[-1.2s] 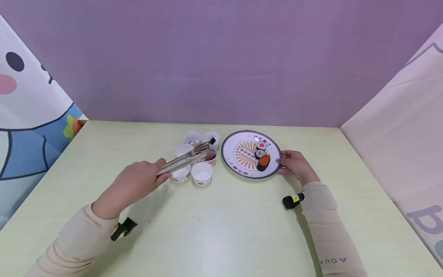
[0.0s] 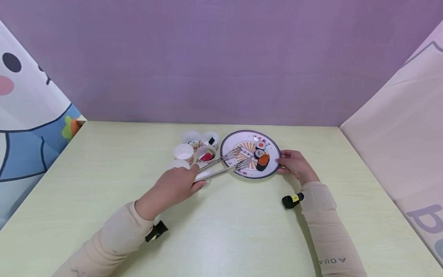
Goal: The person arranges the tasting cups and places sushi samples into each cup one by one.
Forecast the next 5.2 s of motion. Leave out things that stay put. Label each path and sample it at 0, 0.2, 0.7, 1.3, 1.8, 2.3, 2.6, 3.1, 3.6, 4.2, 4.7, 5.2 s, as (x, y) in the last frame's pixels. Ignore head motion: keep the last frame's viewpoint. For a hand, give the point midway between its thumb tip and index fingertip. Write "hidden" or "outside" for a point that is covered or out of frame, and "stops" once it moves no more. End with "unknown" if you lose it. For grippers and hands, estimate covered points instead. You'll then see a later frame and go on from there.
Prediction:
metal serving tongs: (219, 166) (223, 167) (232, 167) (239, 168) (243, 168) (243, 167) (244, 167) (242, 166) (242, 166) (241, 166) (237, 165) (232, 164)
orange roe gunkan sushi: (263, 162) (263, 162) (263, 162) (263, 162) (263, 162) (263, 162) (264, 160) (262, 158) (262, 158) (261, 157) (259, 157) (254, 154)
left hand: (199, 181) (203, 181) (212, 179) (220, 181) (226, 178) (227, 177) (227, 178) (226, 179) (225, 179) (224, 177) (221, 177) (215, 176)

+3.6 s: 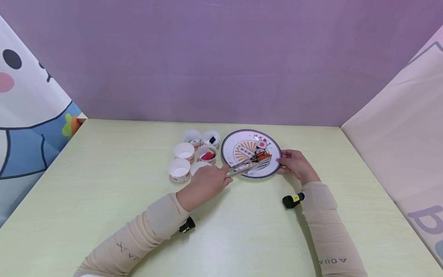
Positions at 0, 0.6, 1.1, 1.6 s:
metal serving tongs: (243, 165) (241, 166) (238, 165) (233, 163)
left hand: (226, 178) (225, 177) (222, 176) (216, 175)

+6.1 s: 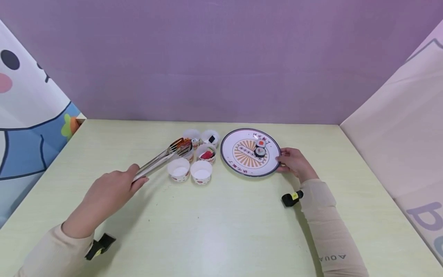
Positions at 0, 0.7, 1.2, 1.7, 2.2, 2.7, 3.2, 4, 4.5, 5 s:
metal serving tongs: (160, 160) (162, 160) (162, 160) (162, 160) (162, 159) (160, 158) (165, 154) (192, 156) (209, 156) (225, 158)

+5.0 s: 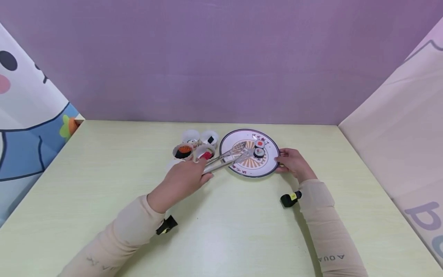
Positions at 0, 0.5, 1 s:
metal serving tongs: (224, 159) (236, 159) (242, 158)
left hand: (206, 173) (219, 172) (226, 169)

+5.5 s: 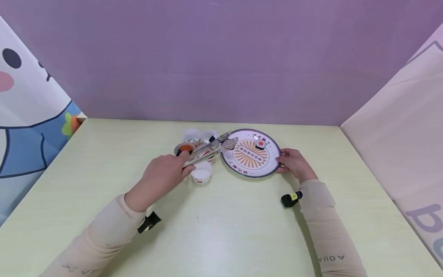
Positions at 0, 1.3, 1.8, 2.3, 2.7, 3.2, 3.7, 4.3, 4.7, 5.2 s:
metal serving tongs: (206, 151) (174, 163) (170, 169) (169, 172) (169, 177) (171, 179) (171, 179) (171, 177) stops
maki roll with pale center: (227, 142) (199, 149) (199, 158) (199, 161) (201, 168) (202, 172) stops
left hand: (187, 167) (149, 181) (145, 188) (145, 190) (145, 193) (147, 194) (147, 195) (147, 194) stops

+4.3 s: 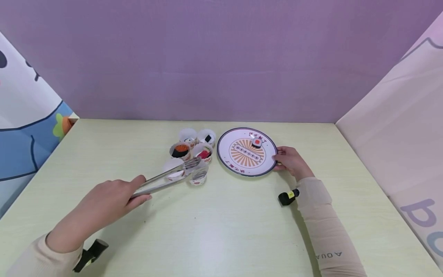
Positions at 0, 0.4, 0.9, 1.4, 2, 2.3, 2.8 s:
metal serving tongs: (167, 178) (167, 177) (168, 175) (179, 172) (199, 165) (209, 162) (225, 157)
left hand: (143, 196) (143, 194) (144, 193) (154, 188) (177, 179) (189, 173) (207, 172)

